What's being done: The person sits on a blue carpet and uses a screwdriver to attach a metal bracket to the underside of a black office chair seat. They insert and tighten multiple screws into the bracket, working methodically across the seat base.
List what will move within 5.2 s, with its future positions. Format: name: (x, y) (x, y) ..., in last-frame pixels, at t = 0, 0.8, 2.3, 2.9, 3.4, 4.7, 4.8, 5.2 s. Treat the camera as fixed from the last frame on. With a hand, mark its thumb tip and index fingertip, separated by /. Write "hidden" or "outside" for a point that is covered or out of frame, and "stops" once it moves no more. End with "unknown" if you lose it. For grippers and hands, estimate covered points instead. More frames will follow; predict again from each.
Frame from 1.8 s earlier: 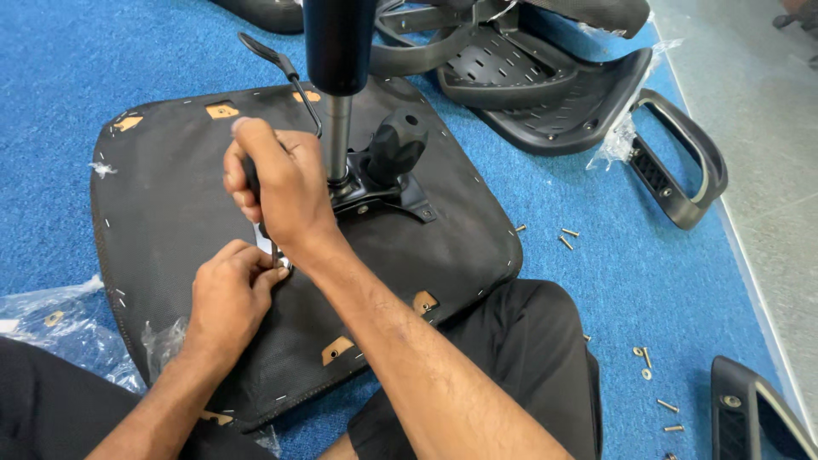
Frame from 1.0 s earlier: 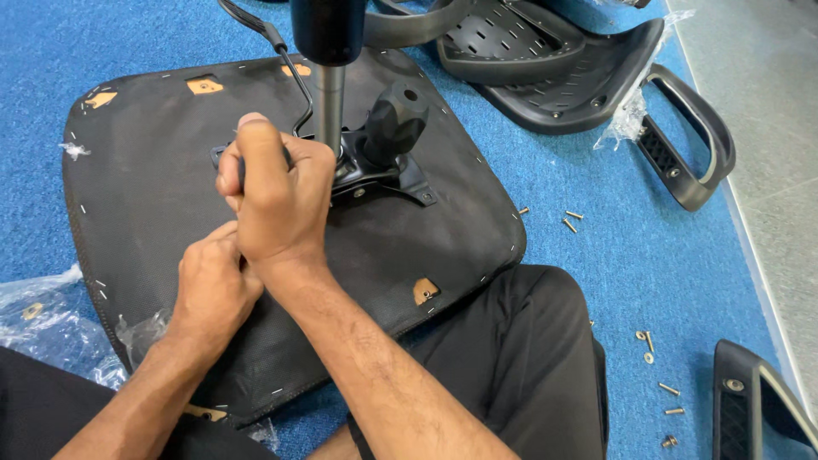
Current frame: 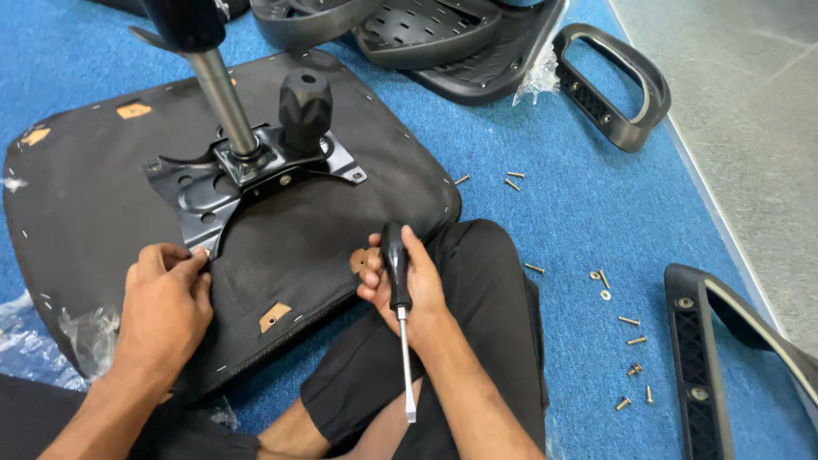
black-handled screwdriver: (400, 300) (424, 234) (388, 235) (392, 193) (386, 174) (410, 215) stops
small metal screw: (461, 179) (461, 179) (358, 203) (367, 202) (409, 198) (427, 175) stops
left hand: (207, 275)/(204, 254) (310, 259)/(302, 256) (282, 219)/(272, 208) (313, 215)/(302, 208) (340, 225)/(331, 217) (353, 195)/(349, 185) (357, 196)/(351, 187) (361, 198)/(355, 192)
right hand: (408, 231)/(375, 244) (486, 209)/(463, 229) (364, 232)/(365, 241) (364, 225)/(380, 213) (354, 211)/(398, 193) (388, 238)/(400, 233) stops

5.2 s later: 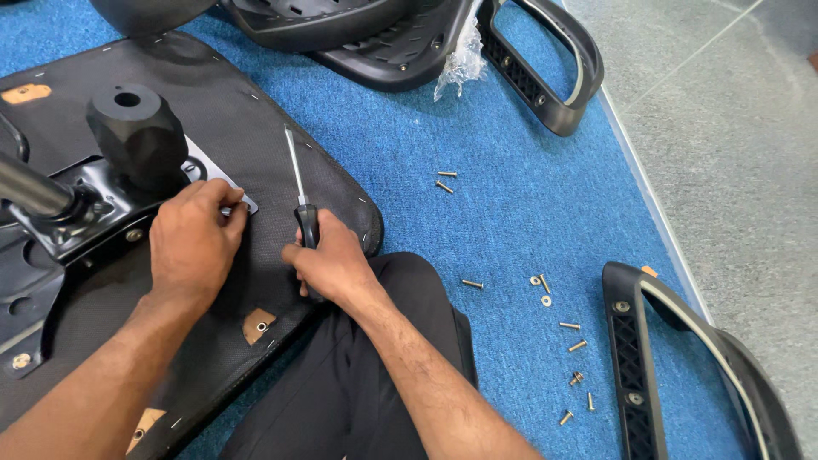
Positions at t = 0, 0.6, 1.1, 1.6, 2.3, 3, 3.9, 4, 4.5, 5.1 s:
black-handled screwdriver: (307, 217) (301, 166) (271, 82) (223, 83) (187, 83) (204, 81) (196, 83) (193, 85) (191, 86) (172, 83)
right hand: (289, 252)/(302, 243) (302, 179)/(323, 150) (254, 34)/outside (191, 45)/(204, 2) (130, 98)/(160, 40) outside/(129, 2) outside/(143, 47) outside/(139, 60) (160, 18)/(126, 37) (150, 116)/(144, 39)

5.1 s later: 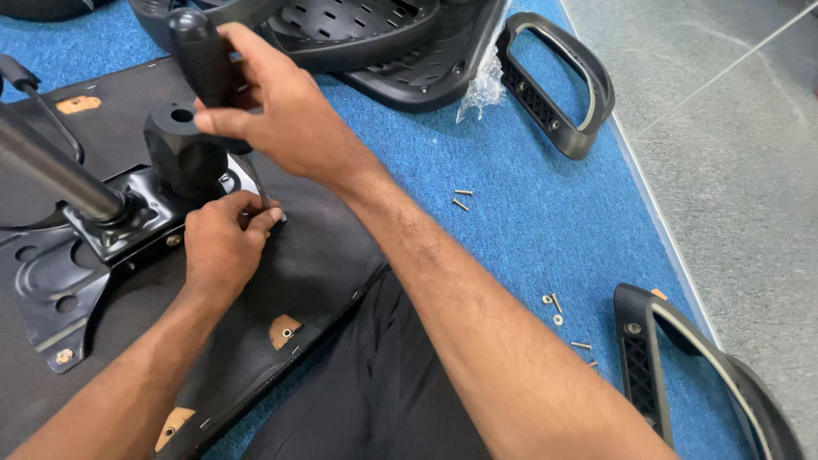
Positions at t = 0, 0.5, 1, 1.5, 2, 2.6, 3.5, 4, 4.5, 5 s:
black-handled screwdriver: (217, 92) (249, 87) (243, 89) (244, 93) (254, 84) (234, 72) (263, 84) (247, 82) (234, 87) (230, 93)
right hand: (197, 122)/(195, 52) (242, 121)/(228, 74) (230, 126)/(224, 109) (246, 147)/(214, 115) (247, 135)/(236, 113) (231, 127)/(231, 90) (238, 108)/(240, 75) (242, 104)/(220, 40) (212, 131)/(232, 78) (242, 141)/(210, 96)

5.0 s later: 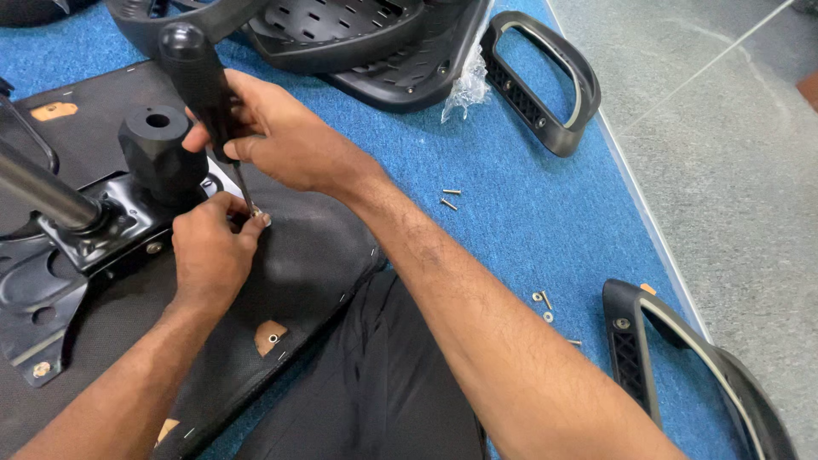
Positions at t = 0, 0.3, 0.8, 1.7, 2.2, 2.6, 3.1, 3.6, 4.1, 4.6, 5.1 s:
black-handled screwdriver: (210, 102) (208, 92) (225, 105) (206, 94) (205, 89) (224, 99) (200, 88) (253, 75) (233, 89) (229, 91) (238, 91)
right hand: (224, 149)/(189, 105) (211, 144)/(205, 95) (195, 156)/(201, 117) (181, 139)/(206, 94) (196, 137)/(212, 107) (193, 148)/(190, 120) (195, 132)/(214, 107) (242, 102)/(247, 71) (217, 123)/(239, 91) (207, 131)/(235, 91) (215, 131)/(246, 97)

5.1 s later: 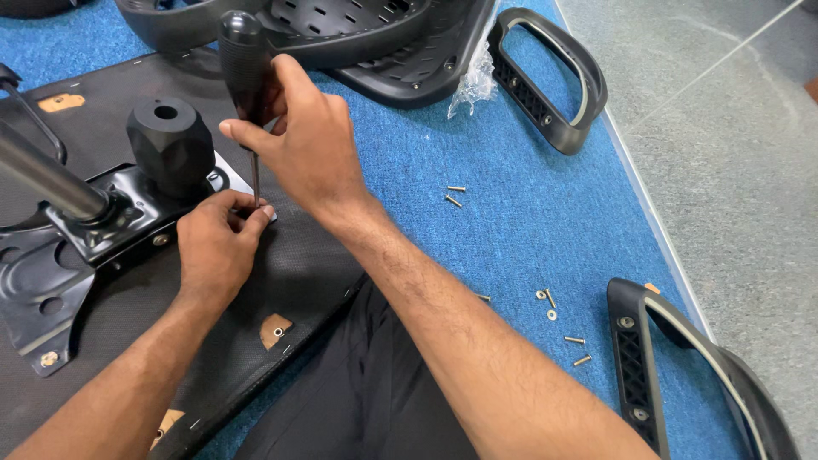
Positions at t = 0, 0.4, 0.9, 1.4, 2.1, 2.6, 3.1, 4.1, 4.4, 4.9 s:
black-handled screwdriver: (248, 87) (247, 89) (245, 96) (290, 100) (235, 101) (221, 94) (226, 91) (235, 90) (209, 90) (244, 89)
right hand: (225, 127)/(255, 93) (226, 126)/(256, 98) (219, 131)/(237, 97) (252, 121)/(282, 104) (226, 138)/(209, 93) (191, 137)/(218, 93) (218, 133)/(230, 102) (215, 135)/(213, 93) (213, 139)/(225, 105) (237, 128)/(232, 98)

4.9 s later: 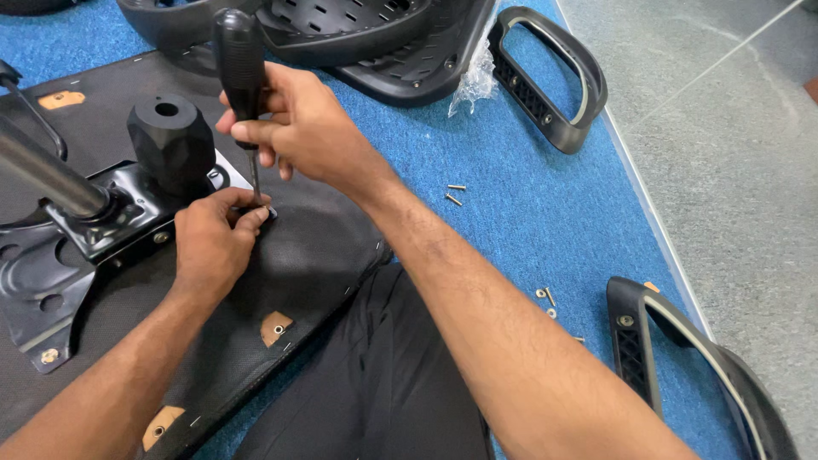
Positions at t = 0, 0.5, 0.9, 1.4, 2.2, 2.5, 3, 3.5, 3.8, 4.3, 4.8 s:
black-handled screwdriver: (243, 87) (230, 90) (241, 94) (245, 86) (233, 89) (242, 86) (228, 89) (220, 92) (231, 89) (228, 82) (238, 91)
right hand: (236, 126)/(232, 96) (215, 136)/(223, 87) (223, 137)/(215, 85) (205, 133)/(225, 71) (219, 140)/(221, 95) (229, 127)/(234, 86) (236, 137)/(218, 99) (208, 141)/(219, 99) (234, 129)/(215, 89) (201, 121)/(222, 81) (232, 131)/(232, 92)

